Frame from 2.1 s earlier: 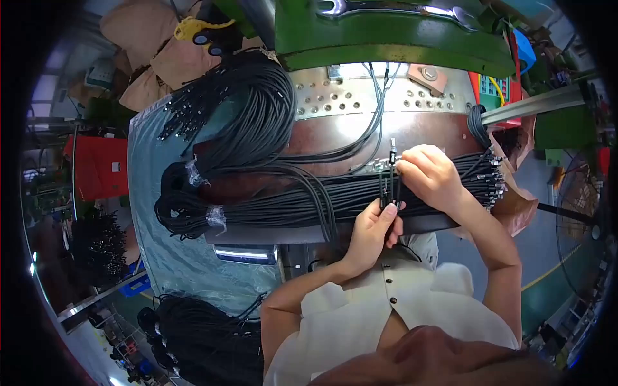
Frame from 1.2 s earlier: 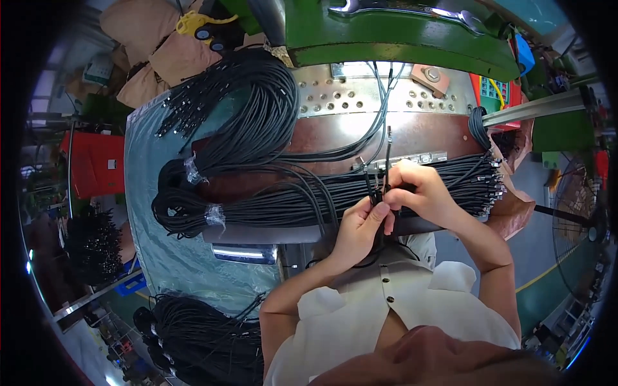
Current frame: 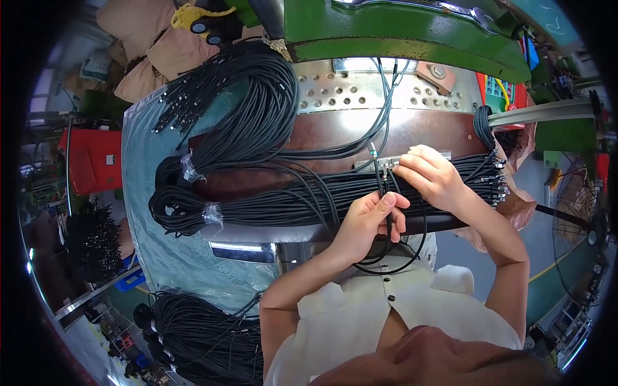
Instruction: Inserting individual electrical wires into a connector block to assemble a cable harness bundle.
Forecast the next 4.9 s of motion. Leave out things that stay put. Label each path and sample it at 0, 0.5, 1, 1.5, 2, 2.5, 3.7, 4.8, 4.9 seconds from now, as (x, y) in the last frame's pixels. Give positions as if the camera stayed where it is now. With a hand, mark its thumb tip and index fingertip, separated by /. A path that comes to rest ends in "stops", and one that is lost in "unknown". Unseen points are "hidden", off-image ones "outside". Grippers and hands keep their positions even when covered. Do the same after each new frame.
slotted metal fixture bar: (391, 162) (403, 161) (400, 159) (406, 159) (399, 160) (400, 158) (391, 165) hidden hidden
small bunch of black cables: (353, 147) (353, 147) (353, 147) (353, 147) (353, 147) (379, 128) hidden hidden hidden
small bunch of black cables: (388, 205) (407, 213) (410, 206) (416, 196) (413, 204) (412, 204) (402, 213) (387, 151) (388, 150)
left hand: (390, 193)/(405, 206) (411, 222)/(413, 238) (419, 205)/(415, 224) (425, 206)/(411, 210) (419, 230)/(408, 211) (390, 72)/(400, 81) (334, 145)/(334, 175) (357, 61)/(355, 60) (358, 61)/(356, 60)
right hand: (412, 183)/(401, 166) (430, 167)/(429, 155) (421, 164)/(424, 157) (446, 174)/(446, 164) (433, 165)/(437, 159) (440, 105)/(434, 98) (410, 170)/(404, 153) (402, 68)/(400, 60) (402, 65)/(401, 61)

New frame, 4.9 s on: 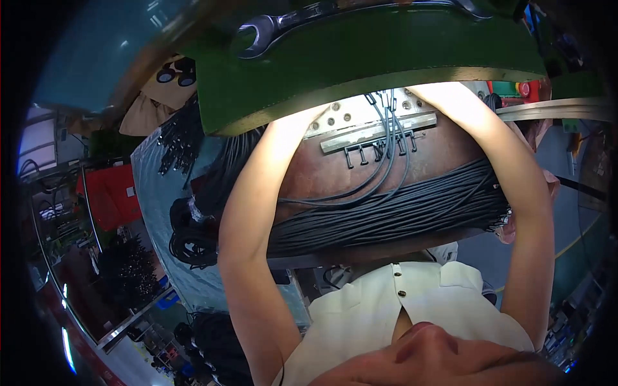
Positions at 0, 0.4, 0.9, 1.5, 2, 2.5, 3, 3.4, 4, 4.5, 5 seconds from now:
slotted metal fixture bar: (379, 132) (379, 132) (379, 132) (379, 132) (379, 132) (379, 132) (379, 132) (378, 127) (429, 183) stops
small bunch of black cables: hidden hidden hidden hidden hidden hidden hidden (481, 206) (426, 219) (322, 260) (405, 240)
left hand: (337, 71)/(335, 69) (339, 79)/(335, 72) (326, 258)/(320, 247) (320, 247)/(314, 233) (386, 278)/(393, 257) (361, 221)/(350, 195) (367, 223)/(362, 209) (500, 196)/(497, 210) (430, 226)/(443, 228) (359, 261)/(378, 255) (409, 243)/(421, 247)
right hand: (389, 63)/(388, 57) (401, 66)/(404, 63) (481, 222)/(490, 209) (469, 216)/(470, 204) (467, 241)/(463, 225) (422, 143)/(418, 123) (536, 161)/(537, 148) (408, 128)/(405, 107) (456, 159)/(447, 145) (434, 186)/(435, 178) (421, 183)/(420, 177)

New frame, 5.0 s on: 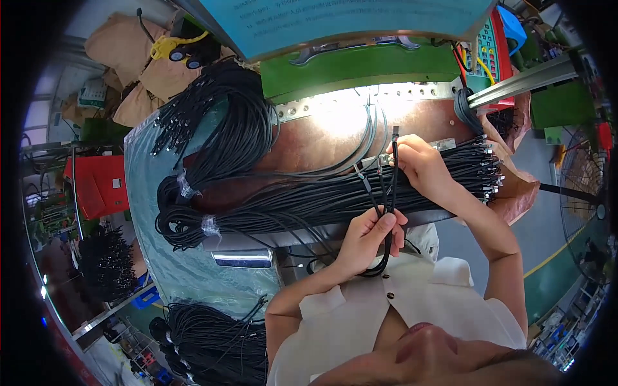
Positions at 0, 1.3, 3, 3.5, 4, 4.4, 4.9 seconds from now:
slotted metal fixture bar: hidden hidden hidden (366, 74) (373, 102) stops
small bunch of black cables: (363, 151) (363, 151) (373, 134) (335, 146) hidden hidden hidden
small bunch of black cables: (386, 212) (406, 204) (421, 194) (421, 194) (413, 199) (370, 144) (370, 143)
black plastic molding runner: hidden hidden hidden (367, 84) (377, 117) stops
left hand: (390, 214)/(402, 221) (411, 208)/(421, 208) (373, 72)/(389, 88) (327, 131)/(332, 159) (342, 169)/(356, 189) (361, 88)/(375, 98) (316, 64)/(315, 63)
right hand: (400, 163)/(399, 156) (425, 163)/(421, 152) (399, 55)/(401, 58) (384, 84)/(385, 83) (413, 160)/(409, 147) (368, 60)/(368, 54) (388, 66)/(388, 65)

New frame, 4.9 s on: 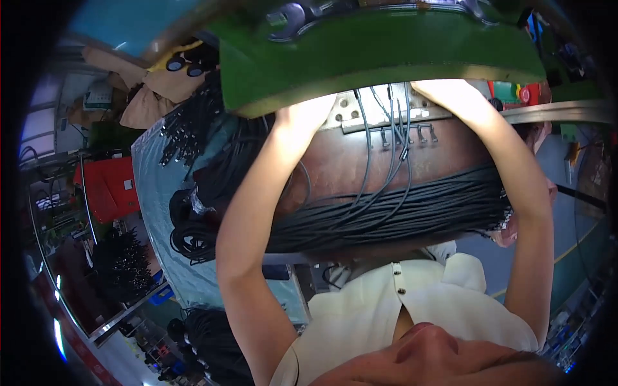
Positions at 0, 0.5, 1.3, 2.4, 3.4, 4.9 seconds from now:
slotted metal fixture bar: (396, 119) (396, 119) (396, 119) (396, 119) (406, 113) (424, 181)
small bunch of black cables: (392, 162) (376, 171) stops
left hand: (329, 69)/(327, 66) (333, 71)/(330, 69) (323, 255)/(320, 245) (426, 271)/(434, 240) (400, 235)/(389, 222) (413, 227)/(425, 236)
right hand: (408, 68)/(408, 67) (401, 63)/(402, 61) (471, 229)/(473, 216) (459, 188)/(456, 190) (398, 103)/(398, 96) (425, 220)/(414, 216)

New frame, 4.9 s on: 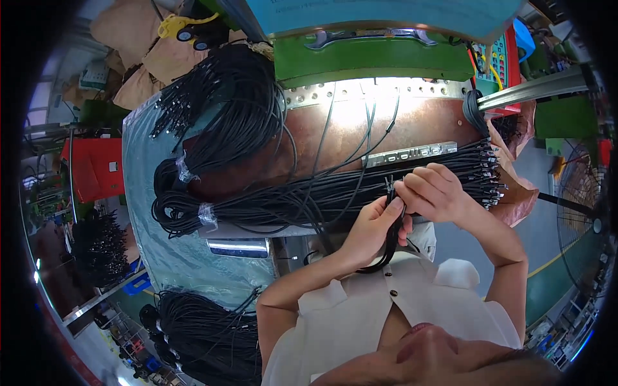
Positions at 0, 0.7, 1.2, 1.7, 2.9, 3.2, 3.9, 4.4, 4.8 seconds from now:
small bunch of black cables: (357, 147) (357, 147) (357, 147) (357, 147) (357, 147) (357, 147) (357, 147) (372, 132) (374, 120)
small bunch of black cables: (394, 214) (383, 204) (399, 208) (401, 201) (417, 198) (417, 194) (427, 197) stops
left hand: (398, 198)/(410, 210) (382, 189)/(397, 196) (401, 205)/(408, 211) (390, 178)/(403, 192) (410, 175)/(426, 193) (415, 172)/(429, 192) (411, 205)/(410, 196) (372, 54)/(394, 71) (372, 69)/(389, 73)
right hand: (409, 193)/(399, 185) (404, 173)/(400, 166) (432, 165)/(427, 150) (422, 159)/(416, 151) (432, 161)/(434, 151) (436, 156)/(434, 148) (452, 163)/(448, 155) (452, 152)/(439, 140) (408, 37)/(411, 29)

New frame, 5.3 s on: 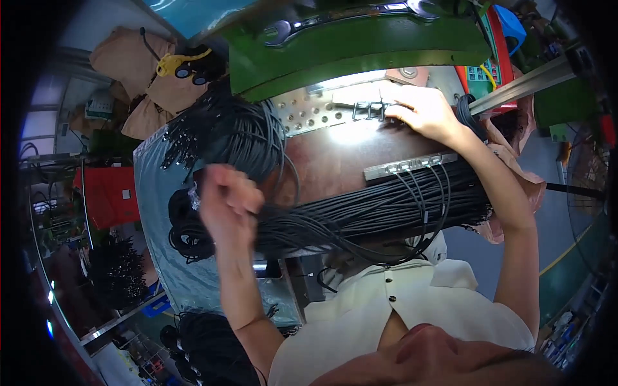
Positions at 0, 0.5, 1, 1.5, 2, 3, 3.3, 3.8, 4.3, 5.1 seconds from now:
slotted metal fixture bar: (410, 165) (387, 160) hidden hidden hidden hidden hidden hidden hidden hidden
slotted metal fixture bar: (372, 96) (380, 121) (380, 121) (380, 121) (380, 121) (380, 121) (380, 121) (380, 121) (380, 121) (378, 126)
small bunch of black cables: (427, 205) (408, 200) (361, 155) (373, 157) stops
black plastic molding runner: (375, 109) (383, 126) (383, 126) (383, 126) (383, 126) (383, 126) (383, 126) (383, 126) (425, 154) hidden
left hand: (210, 166)/(222, 185) (406, 192)/(416, 191) (345, 77)/(356, 79) (318, 79)/(325, 80) (320, 85)/(317, 83) (321, 253)/(315, 240) (321, 247)/(313, 235) (352, 266)/(355, 255) (351, 206)/(339, 182) (415, 204)/(397, 209)
right hand: (391, 111)/(390, 99) (407, 164)/(397, 151) (390, 57)/(386, 54) (368, 60)/(363, 52) (372, 73)/(375, 69) (470, 238)/(473, 224) (455, 223)/(457, 208) (514, 185)/(514, 172) (447, 143)/(437, 129) (401, 125)/(394, 114)

